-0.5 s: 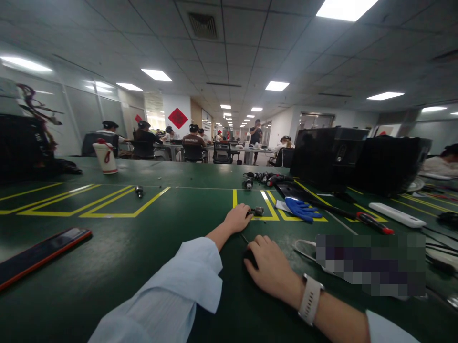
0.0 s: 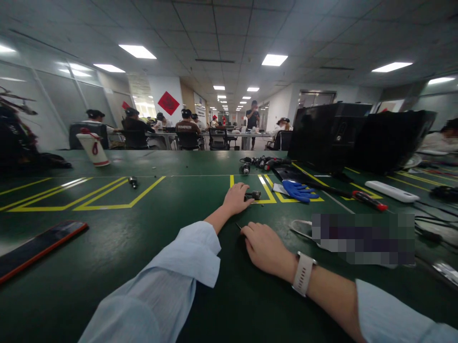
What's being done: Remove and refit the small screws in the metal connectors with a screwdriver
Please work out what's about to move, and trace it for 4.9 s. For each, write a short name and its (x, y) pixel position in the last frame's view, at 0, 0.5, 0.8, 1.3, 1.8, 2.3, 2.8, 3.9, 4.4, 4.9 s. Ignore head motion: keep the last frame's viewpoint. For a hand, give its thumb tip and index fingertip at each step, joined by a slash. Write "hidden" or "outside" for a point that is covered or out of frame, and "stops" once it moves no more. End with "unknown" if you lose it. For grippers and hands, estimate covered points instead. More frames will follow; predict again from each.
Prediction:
purple-handled screwdriver: (240, 230) hidden hidden hidden (240, 231) (257, 235) (260, 227) (260, 243) (264, 237) (278, 210)
cylindrical metal connector: (253, 195) (257, 193) (259, 192) (257, 190) (227, 212) (225, 239) (226, 240) (222, 232) stops
right hand: (248, 238)/(243, 239) (247, 238)/(243, 238) (247, 238)/(242, 238) (248, 240)/(242, 238) (252, 241)/(242, 242) (254, 233)/(245, 226) (251, 228)/(252, 227) (242, 241)/(245, 255) (248, 228)/(253, 245) (267, 198)/(266, 205)

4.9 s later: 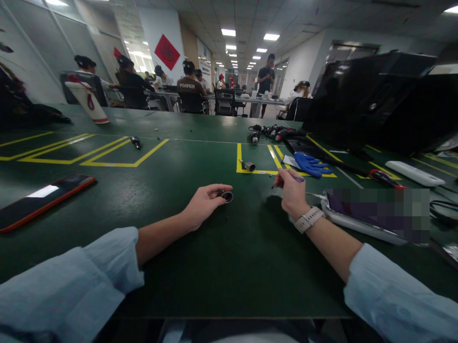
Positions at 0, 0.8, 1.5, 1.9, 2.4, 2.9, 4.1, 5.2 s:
purple-handled screwdriver: (286, 180) (235, 225) (256, 205) (255, 206) (259, 210) (245, 222) stops
cylindrical metal connector: (226, 196) (209, 189) (220, 200) (221, 202) stops
left hand: (226, 200)/(232, 186) (213, 192)/(214, 181) (222, 204)/(223, 190) (223, 205)/(225, 191) (222, 207)/(226, 192) (223, 206)/(226, 194) stops
right hand: (277, 166)/(275, 174) (227, 227)/(225, 222) (240, 203)/(240, 215) (239, 205)/(242, 220) (242, 208)/(239, 217) (231, 221)/(226, 225) stops

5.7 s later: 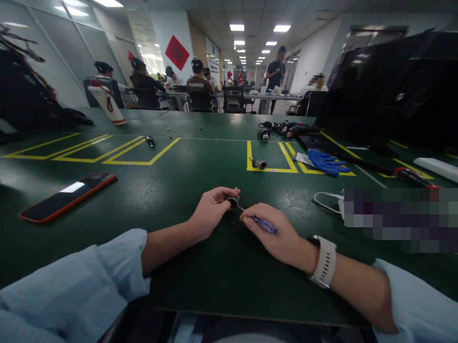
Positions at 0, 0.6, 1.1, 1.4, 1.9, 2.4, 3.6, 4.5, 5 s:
purple-handled screwdriver: (260, 222) (269, 215) (266, 216) (266, 214) (261, 221) (257, 228) (265, 226) (264, 221) (263, 226)
right hand: (245, 222)/(240, 223) (251, 212)/(249, 224) (250, 216)/(250, 228) (252, 213)/(252, 226) (246, 220)/(242, 224) (244, 225)/(239, 228) (248, 223)/(245, 232) (244, 222)/(244, 235) (241, 223)/(244, 237)

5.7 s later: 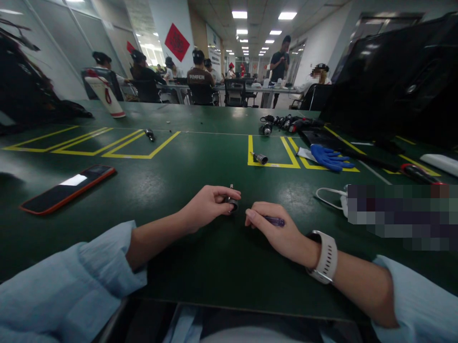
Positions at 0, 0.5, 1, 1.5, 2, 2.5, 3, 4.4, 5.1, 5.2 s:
purple-handled screwdriver: (270, 219) (272, 217) (272, 218) (275, 216) (271, 218) (270, 218) (268, 218) (265, 213) (261, 217) (261, 218)
cylindrical metal connector: (232, 204) (232, 204) (235, 203) (233, 204) (232, 201) (231, 201) (230, 198) stops
left hand: (237, 209)/(242, 200) (238, 209)/(243, 200) (240, 206)/(244, 194) (238, 206)/(243, 196) (236, 203)/(240, 192) (235, 204)/(239, 192) (234, 200)/(238, 189) stops
right hand: (246, 212)/(247, 230) (251, 208)/(248, 220) (252, 212)/(248, 218) (255, 210)/(252, 216) (251, 211)/(247, 218) (249, 211)/(244, 217) (249, 211)/(244, 217) (249, 209)/(249, 210) (248, 215)/(247, 217) (247, 215)/(246, 217)

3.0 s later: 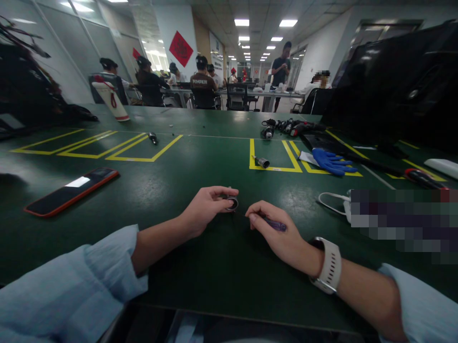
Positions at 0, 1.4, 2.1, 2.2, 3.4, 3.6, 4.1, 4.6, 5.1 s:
purple-handled screwdriver: (270, 223) (267, 218) (263, 222) (263, 223) (261, 224) (261, 227) (261, 224) (261, 225) (277, 222)
cylindrical metal connector: (232, 202) (234, 198) (234, 200) (234, 200) (233, 201) (232, 199) (234, 203) (232, 200) (229, 191)
right hand: (251, 216)/(246, 221) (251, 213)/(251, 214) (250, 220)/(249, 222) (249, 220)/(248, 222) (249, 224)/(247, 227) (249, 225)/(247, 227) (250, 223)/(248, 227) (249, 223)/(248, 226) (260, 220)/(259, 223)

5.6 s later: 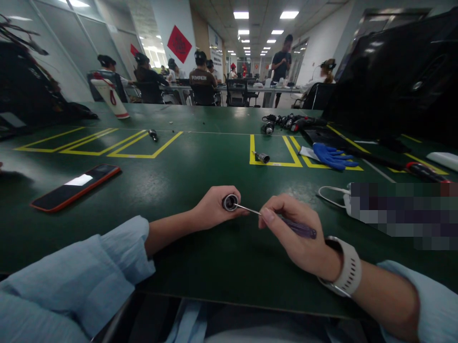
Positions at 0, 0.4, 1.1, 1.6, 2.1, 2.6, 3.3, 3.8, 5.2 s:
purple-handled screwdriver: (282, 220) (275, 234) (279, 225) (279, 223) (277, 212) (277, 213) (279, 212) (279, 218) (275, 217)
cylindrical metal connector: (230, 202) (233, 213) (234, 215) (233, 213) stops
left hand: (247, 212)/(237, 205) (246, 217)/(237, 219) stops
right hand: (264, 212)/(265, 226) (254, 223)/(259, 237) (256, 214)/(263, 232) (257, 211)/(262, 228) (261, 203)/(265, 218) (260, 203)/(266, 219) (259, 203)/(265, 219) (258, 208)/(261, 224) (258, 207)/(260, 221)

